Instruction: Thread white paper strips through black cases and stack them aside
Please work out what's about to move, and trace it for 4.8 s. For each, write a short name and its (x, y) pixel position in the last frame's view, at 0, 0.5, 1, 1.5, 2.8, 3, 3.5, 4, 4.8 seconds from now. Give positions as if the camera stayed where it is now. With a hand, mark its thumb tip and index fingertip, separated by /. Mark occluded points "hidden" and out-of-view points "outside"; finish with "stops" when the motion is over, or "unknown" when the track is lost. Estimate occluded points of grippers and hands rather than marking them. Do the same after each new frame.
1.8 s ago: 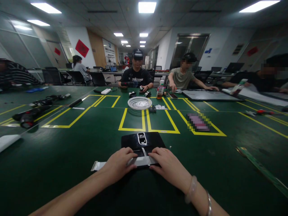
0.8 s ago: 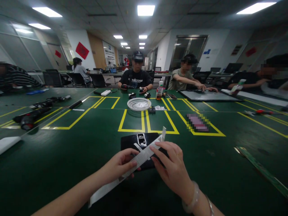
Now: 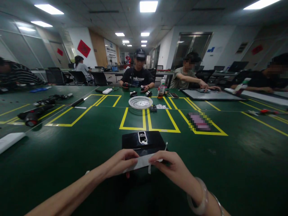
long white flat strip: (143, 161) (141, 171) (140, 170) (140, 171) (140, 168) (140, 169) (140, 170) stops
left hand: (141, 161)/(140, 161) (143, 173)/(145, 170) (143, 175)/(145, 170) (143, 177)/(145, 171) (143, 164)/(139, 168) (142, 167)/(141, 168) (142, 164)/(140, 169) (143, 163)/(142, 166) (143, 167)/(141, 167)
right hand: (152, 162)/(149, 162) (145, 167)/(141, 155) (145, 169)/(140, 156) (145, 171)/(141, 157) (147, 175)/(146, 170) (148, 173)/(145, 174) stops

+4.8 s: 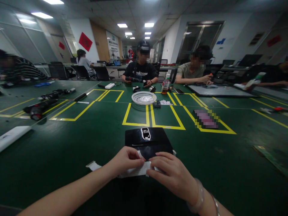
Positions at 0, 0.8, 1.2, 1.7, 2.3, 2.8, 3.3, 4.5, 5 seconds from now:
glossy black flat case: (148, 144) (148, 144) (148, 144) (148, 144) (148, 144) (144, 142) (133, 138) (117, 129) (52, 131)
long white flat strip: (143, 169) (145, 152) (143, 152) (143, 152) (143, 152) (139, 149) (130, 144) (113, 137) (59, 140)
left hand: (147, 164)/(145, 163) (137, 153)/(136, 149) (134, 152)/(133, 149) (134, 152)/(133, 148) (146, 135)/(144, 127) (143, 131)/(143, 127) (134, 127)/(132, 122) (119, 125)/(115, 119) (67, 125)/(64, 131)
right hand: (153, 170)/(147, 172) (158, 156)/(149, 154) (160, 158)/(147, 152) (160, 160)/(147, 153) (175, 144)/(168, 133) (174, 144)/(166, 134) (171, 145)/(163, 137) (170, 147)/(162, 136) (169, 148)/(160, 137)

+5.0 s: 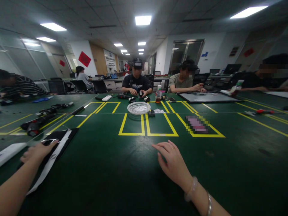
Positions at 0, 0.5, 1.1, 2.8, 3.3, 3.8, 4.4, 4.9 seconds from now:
glossy black flat case: (50, 145) (44, 149) (44, 149) (79, 139) (139, 152) (145, 158) stops
long white flat strip: (55, 155) (64, 150) (76, 144) (156, 144) (156, 153) (153, 163) (150, 165) (145, 165)
right hand: (160, 154)/(152, 144) (160, 155)/(151, 145) (160, 156)/(150, 147) (161, 146)/(159, 138) (166, 159)/(159, 146) (161, 168)/(154, 160) (157, 170)/(152, 163) (152, 167)/(144, 165)

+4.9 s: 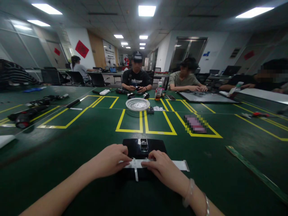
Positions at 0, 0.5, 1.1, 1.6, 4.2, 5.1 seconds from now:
glossy black flat case: (143, 157) (143, 157) (143, 157) (141, 153) (26, 150) (26, 150)
long white flat strip: (143, 163) (141, 163) (143, 164) (139, 159) (54, 146) (144, 162)
left hand: (128, 161)/(132, 161) (129, 166)/(130, 167) (141, 148)/(143, 140) (142, 144)/(142, 137) (54, 146)/(58, 135) (136, 170)/(147, 165)
right hand: (149, 166)/(141, 164) (149, 167)/(138, 164) (160, 150)/(155, 141) (166, 148)/(160, 140) (163, 151)/(157, 142) (145, 176)/(141, 154)

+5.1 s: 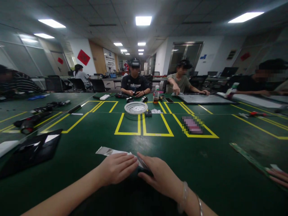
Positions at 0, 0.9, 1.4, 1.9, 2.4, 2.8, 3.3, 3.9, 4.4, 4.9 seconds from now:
glossy black flat case: (33, 151) (34, 149) (94, 142) (135, 157) (138, 158) (138, 158) (138, 158) (138, 159) (137, 157) (107, 146)
long white flat strip: (139, 162) (140, 160) (143, 158) (144, 160) (139, 165) (138, 166) (138, 167) (138, 166) (135, 163) (107, 148)
left hand: (131, 169)/(141, 164) (39, 149)/(27, 146) (88, 141)/(87, 133) (129, 156)/(136, 143) (132, 154)/(138, 147) (129, 167)/(137, 145) (129, 168)/(137, 143) (138, 151)/(142, 143) (137, 147)/(140, 142) (110, 135)/(110, 132)
right hand: (140, 175)/(137, 155) (145, 167)/(140, 155) (147, 164)/(142, 153) (149, 166)/(143, 155) (144, 170)/(138, 159) (142, 169)/(134, 161) (141, 173)/(134, 163) (153, 150)/(150, 145) (159, 145)/(155, 141) (160, 145)/(156, 141)

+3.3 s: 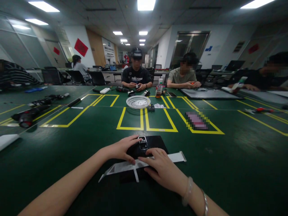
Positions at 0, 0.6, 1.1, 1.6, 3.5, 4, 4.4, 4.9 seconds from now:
glossy black flat case: (143, 154) (144, 156) (143, 154) (110, 142) (25, 148) stops
long white flat strip: (143, 163) (143, 163) (140, 159) (110, 143) (45, 141) (53, 146) (63, 151) (130, 138)
left hand: (134, 164)/(141, 139) (142, 147)/(146, 139) (142, 142)/(144, 138) (112, 130)/(113, 127) (57, 141)/(49, 143) unknown
right hand: (147, 169)/(139, 159) (160, 146)/(156, 142) (167, 142)/(162, 138) (167, 141)/(163, 137) (163, 145)/(159, 140) (163, 146)/(158, 140) (163, 146)/(158, 141) (159, 150)/(156, 143)

